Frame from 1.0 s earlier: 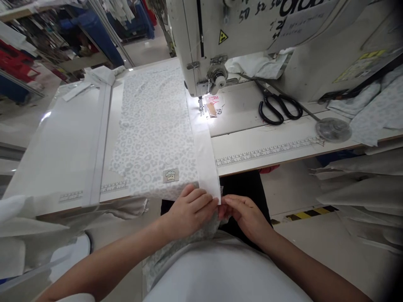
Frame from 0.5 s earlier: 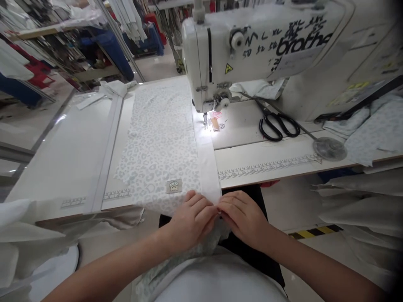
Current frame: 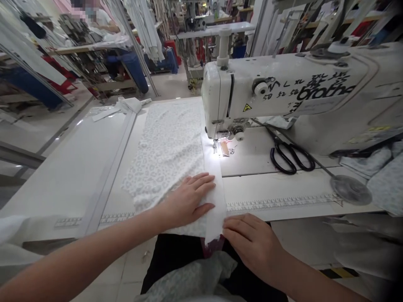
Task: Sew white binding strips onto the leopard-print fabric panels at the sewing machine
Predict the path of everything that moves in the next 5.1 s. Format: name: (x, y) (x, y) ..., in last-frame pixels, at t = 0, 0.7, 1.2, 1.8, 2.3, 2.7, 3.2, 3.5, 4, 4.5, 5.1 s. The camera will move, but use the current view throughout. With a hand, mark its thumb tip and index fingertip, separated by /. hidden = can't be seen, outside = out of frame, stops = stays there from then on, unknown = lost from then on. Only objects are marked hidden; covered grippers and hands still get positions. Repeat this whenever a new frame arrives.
leopard-print fabric panel with label: (167, 159) (171, 151) (172, 138) (173, 133) (172, 133) (172, 134) (166, 142) (127, 148) (125, 155) (136, 146) (140, 143)
white binding strip: (213, 172) (211, 152) (207, 137) (208, 143) (208, 143) (209, 143) (201, 137) (127, 175) (106, 184) (117, 171) (121, 167)
left hand: (214, 204)/(217, 185) (209, 179)/(218, 172) (207, 158)/(217, 156) (207, 150)/(216, 149) (207, 148)/(216, 148) (207, 153)/(214, 148) (191, 152)/(192, 157) (98, 170)/(76, 176) (201, 160)/(202, 147) (207, 152)/(209, 144) (207, 150)/(210, 147)
right hand: (231, 232)/(221, 236) (223, 173)/(219, 178) (219, 157)/(217, 160) (220, 159)/(216, 153) (222, 157)/(217, 152) (224, 156)/(221, 152) (208, 170)/(201, 167) (174, 169)/(175, 151) (203, 197)/(202, 176) (219, 183)/(215, 166) (220, 178)/(215, 163)

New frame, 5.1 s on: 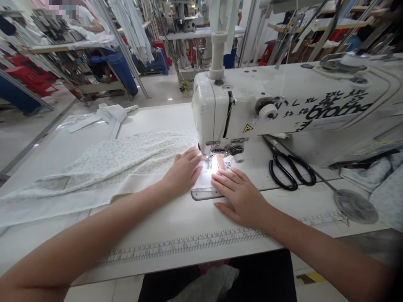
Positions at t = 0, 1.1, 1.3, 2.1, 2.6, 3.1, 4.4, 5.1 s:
leopard-print fabric panel with label: (120, 165) (130, 163) (129, 163) (122, 160) (114, 164) (107, 168) (106, 242) (112, 233)
white binding strip: (94, 200) (105, 194) (104, 194) (86, 198) (70, 206) (54, 214) (71, 289) (80, 278)
black scissors: (285, 163) (285, 163) (285, 163) (285, 163) (287, 170) (273, 208) (222, 298) (260, 270)
left hand: (201, 166)/(204, 161) (202, 172)/(210, 168) (202, 172)/(210, 167) (199, 167)/(208, 165) unknown
right hand: (217, 201)/(210, 182) (216, 194)/(213, 171) (215, 195)/(213, 172) (255, 183)/(252, 171) (294, 181)/(294, 174) (263, 217)/(277, 212) (228, 286)/(221, 283) (237, 284)/(249, 264)

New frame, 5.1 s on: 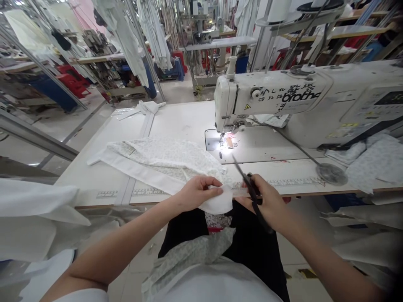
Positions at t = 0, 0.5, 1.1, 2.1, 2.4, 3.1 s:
leopard-print fabric panel with label: (167, 161) (166, 162) (162, 159) (181, 187) (173, 183) (186, 235)
white binding strip: (153, 178) (152, 178) (148, 175) (157, 211) (150, 207) (186, 251)
black scissors: (251, 190) (251, 207) (294, 157) stops
left hand: (224, 190)/(223, 193) (220, 188)/(218, 191) (201, 184)/(210, 175) (244, 238)/(246, 235) (213, 201)/(218, 194) (157, 236)/(158, 230)
right hand: (236, 196)/(245, 189) (243, 213)/(263, 213) (244, 178)/(242, 172) (235, 243)/(227, 215) (219, 211)/(221, 210) (213, 219)/(214, 222)

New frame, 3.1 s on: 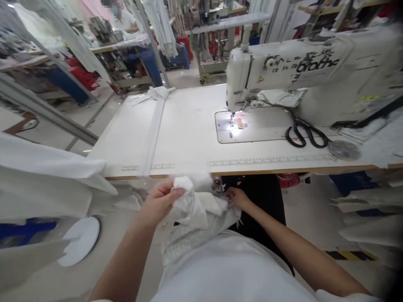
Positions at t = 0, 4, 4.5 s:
leopard-print fabric panel: hidden (180, 166) (181, 212)
left hand: (177, 191)/(176, 190) (98, 89)/(141, 100) (170, 217)/(172, 198)
right hand: (221, 194)/(222, 197) (199, 174)/(197, 166) (177, 203)/(188, 211)

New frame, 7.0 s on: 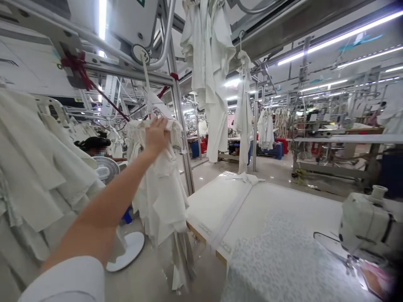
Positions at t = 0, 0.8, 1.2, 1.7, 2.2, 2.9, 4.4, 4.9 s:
leopard-print fabric panel: (283, 264) (283, 264) (283, 264) (283, 264) (283, 264) (284, 278) (281, 271) (280, 269)
left hand: (167, 130)/(167, 118) outside outside outside unknown

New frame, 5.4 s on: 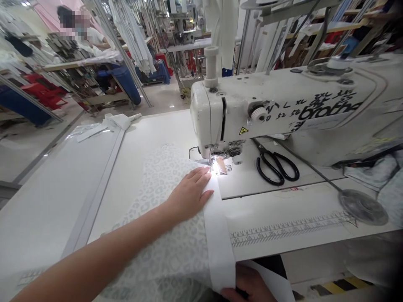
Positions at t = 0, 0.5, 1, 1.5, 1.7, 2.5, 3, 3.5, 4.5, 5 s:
leopard-print fabric panel: (169, 225) (166, 227) (167, 224) (166, 233) (161, 229) (162, 203) (161, 199) (156, 214) (167, 222) (166, 220)
white binding strip: (219, 239) (216, 234) (219, 235) (216, 238) (217, 242) (215, 218) (214, 225) (218, 238) (224, 254) (223, 252)
left hand: (211, 190)/(215, 177) (207, 173)/(205, 162) (180, 190)/(177, 173) (196, 204)/(199, 185) (217, 242)/(219, 216) (205, 178)/(207, 165) (180, 199)/(181, 178) (216, 290)/(231, 284) outside outside
right hand: (224, 288)/(224, 298) (227, 288)/(222, 301) outside outside outside (223, 209)/(217, 217) (253, 290)/(236, 292) outside/(213, 275) outside outside

